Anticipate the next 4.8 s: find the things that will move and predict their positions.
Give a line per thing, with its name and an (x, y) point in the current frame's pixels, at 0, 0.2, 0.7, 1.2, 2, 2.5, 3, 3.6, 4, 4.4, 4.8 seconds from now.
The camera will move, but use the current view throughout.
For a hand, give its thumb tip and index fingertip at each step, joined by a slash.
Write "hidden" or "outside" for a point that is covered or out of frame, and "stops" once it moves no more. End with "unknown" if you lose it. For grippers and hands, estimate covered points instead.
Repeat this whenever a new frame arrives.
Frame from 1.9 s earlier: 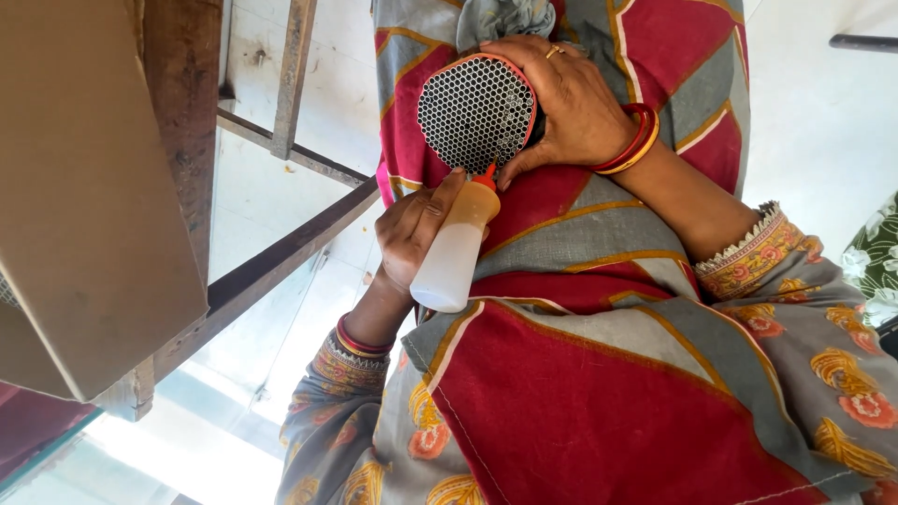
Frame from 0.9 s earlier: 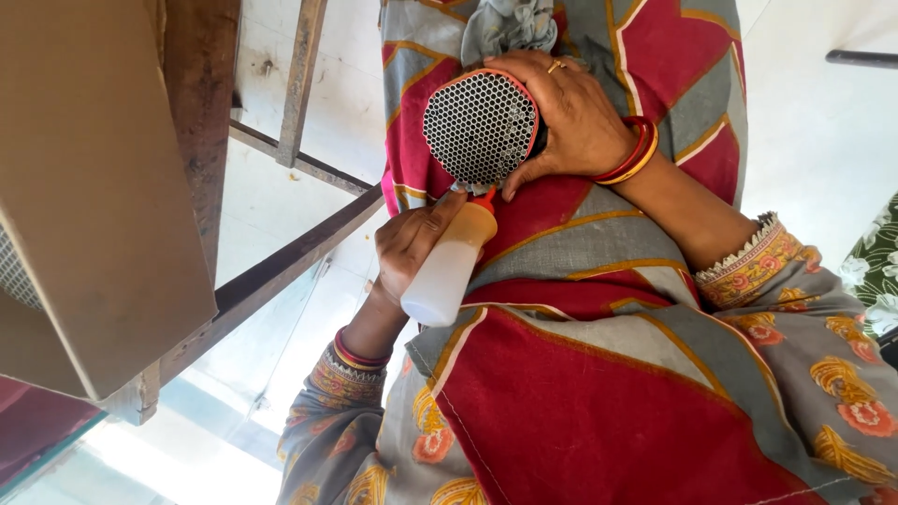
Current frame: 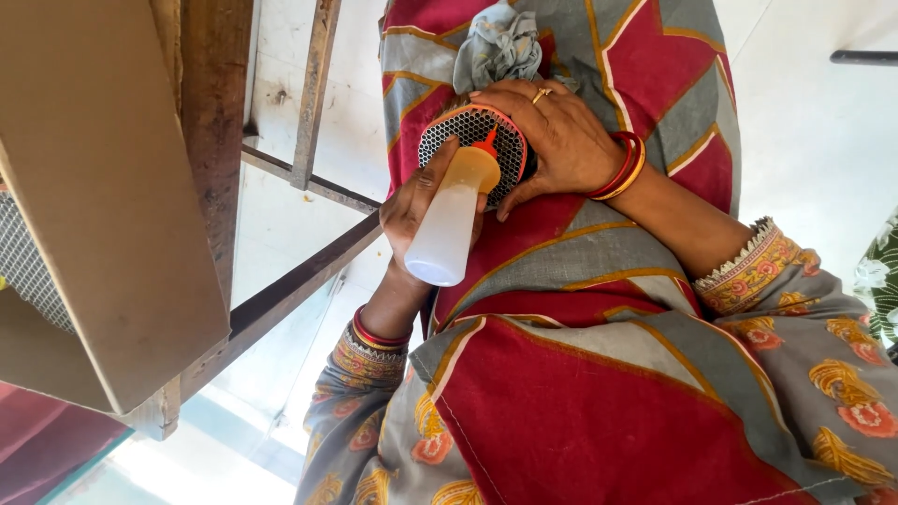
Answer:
translucent squeeze bottle with red nozzle: (452, 213) (453, 216) (453, 217) (455, 220) (455, 226) (454, 229) (455, 234) (453, 238) (453, 242) (451, 246) (449, 252)
left hand: (490, 189)/(456, 152) (492, 192)/(457, 155) (491, 194)/(459, 162) (491, 198)/(450, 149) (492, 207)/(457, 162) (490, 208)/(456, 167) (489, 213)/(453, 167) (489, 217)/(455, 178) (487, 220)/(456, 183) (487, 227)/(457, 192) (484, 232)/(455, 197)

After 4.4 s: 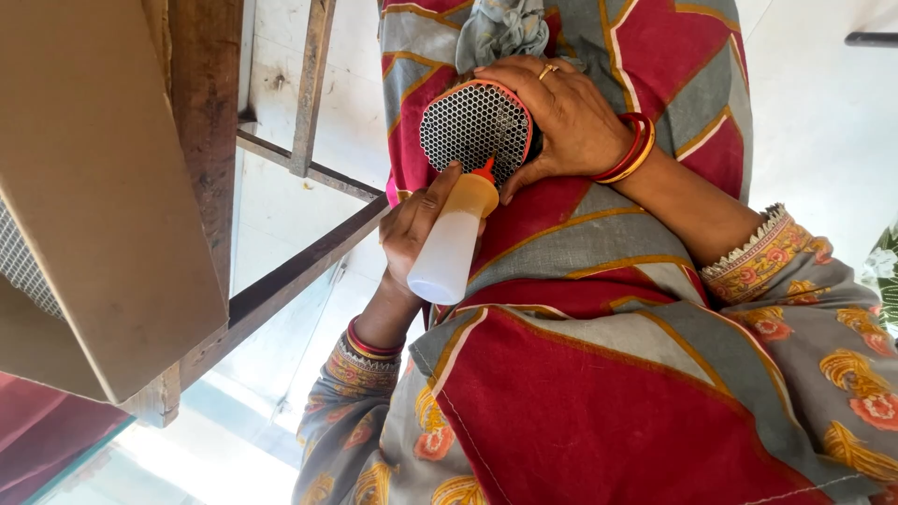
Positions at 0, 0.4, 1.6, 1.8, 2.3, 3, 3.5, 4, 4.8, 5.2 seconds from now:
translucent squeeze bottle with red nozzle: (452, 236) (450, 242) (451, 249) (455, 248) (454, 253) (452, 255) (450, 259) (451, 261) (430, 262) (416, 202)
left hand: (488, 216)/(459, 180) (486, 222)/(456, 185) (483, 225)/(449, 180) (484, 224)/(450, 179) (483, 230)/(451, 185) (480, 232)/(449, 189) (477, 232)/(448, 193) (478, 238)/(448, 191) (474, 238)/(451, 200) (455, 185)/(434, 155)

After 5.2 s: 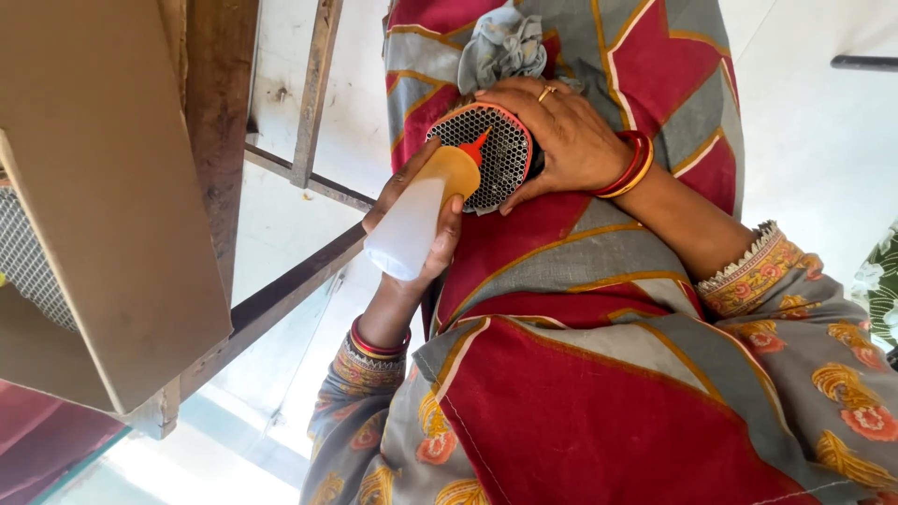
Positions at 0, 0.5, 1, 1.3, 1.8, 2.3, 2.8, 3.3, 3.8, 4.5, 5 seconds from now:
translucent squeeze bottle with red nozzle: (422, 209) (442, 204) (447, 208) (444, 214) (447, 218) (445, 220) (448, 224) (446, 229) (443, 233) (448, 234) (449, 238)
left hand: (460, 193)/(441, 164) (480, 184)/(455, 155) (486, 188)/(456, 158) (486, 190)/(458, 164) (487, 194)/(462, 170) (485, 199)/(454, 161) (485, 203)/(456, 169) (486, 208)/(457, 176) (484, 213)/(456, 181) stops

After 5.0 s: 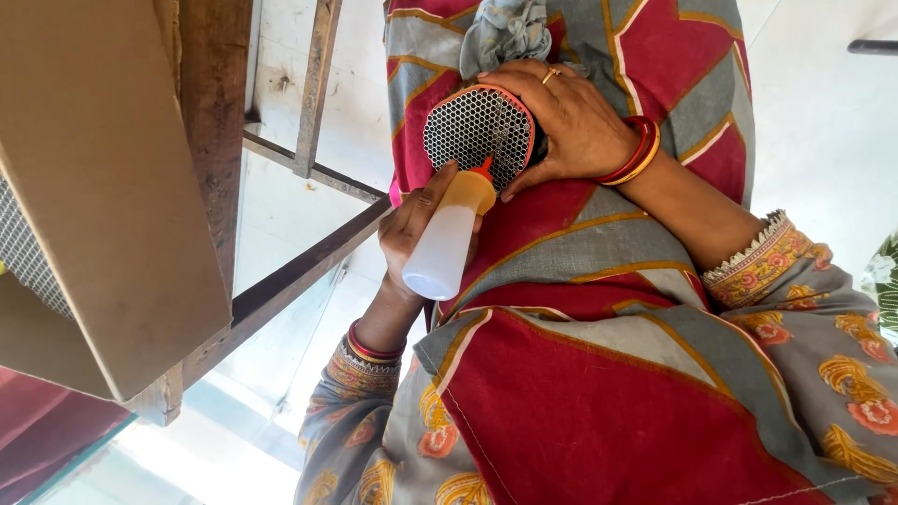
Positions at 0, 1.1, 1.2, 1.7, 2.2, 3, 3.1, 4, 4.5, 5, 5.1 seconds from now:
translucent squeeze bottle with red nozzle: (449, 231) (445, 241) (449, 240) (448, 244) (447, 251) (450, 252) (450, 251) (448, 262) (445, 267) (421, 220) (426, 200)
left hand: (484, 212)/(454, 175) (483, 223)/(454, 188) (484, 224)/(453, 184) (482, 229)/(452, 184) (482, 233)/(451, 192) (477, 228)/(447, 189) (477, 229)/(450, 197) (474, 239)/(443, 196) (473, 245)/(444, 201) (460, 205)/(440, 172) (464, 182)/(440, 152)

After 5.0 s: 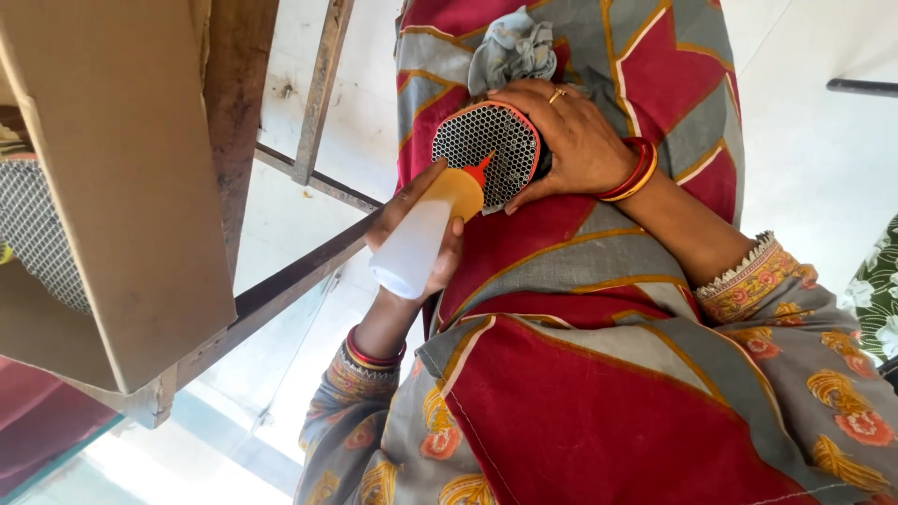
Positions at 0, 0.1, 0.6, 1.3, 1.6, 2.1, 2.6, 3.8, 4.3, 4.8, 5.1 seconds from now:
translucent squeeze bottle with red nozzle: (427, 229) (432, 209) (452, 199) (454, 205) (458, 208) (456, 212) (455, 216) (451, 230) (462, 225) (437, 231) (456, 231)
left hand: (465, 216)/(447, 183) (470, 194)/(447, 164) (485, 178)/(460, 153) (491, 185)/(460, 155) (490, 187)/(461, 155) (487, 193)/(462, 171) (487, 196)/(458, 170) (486, 209)/(462, 181) (490, 206)/(455, 162) (472, 213)/(447, 179) (487, 214)/(459, 182)

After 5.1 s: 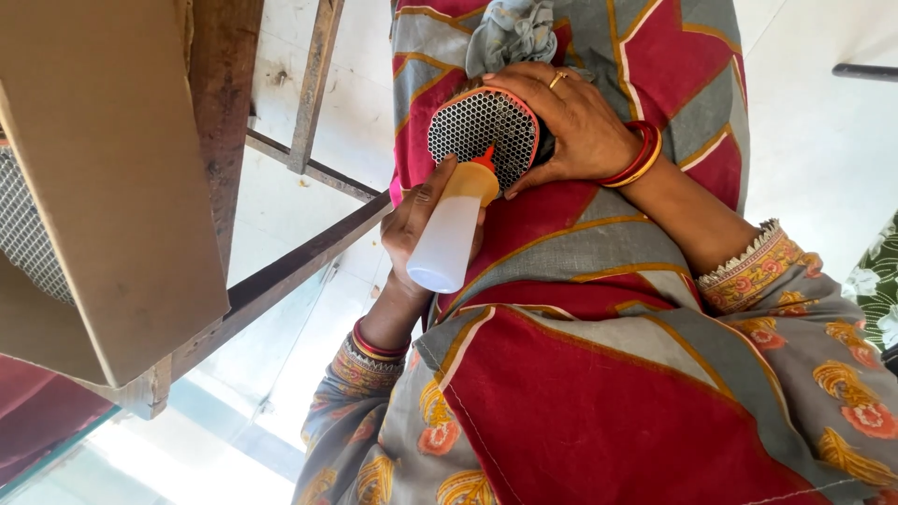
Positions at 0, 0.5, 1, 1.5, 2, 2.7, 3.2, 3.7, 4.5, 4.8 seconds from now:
translucent squeeze bottle with red nozzle: (453, 223) (451, 229) (450, 234) (450, 235) (452, 236) (451, 244) (452, 249) (452, 256) stops
left hand: (484, 205)/(456, 173) (485, 207)/(458, 177) (483, 212)/(452, 176) (481, 213)/(451, 180) (480, 217)/(448, 176) (481, 226)/(452, 190) (473, 229)/(445, 187) (470, 233)/(444, 190) stops

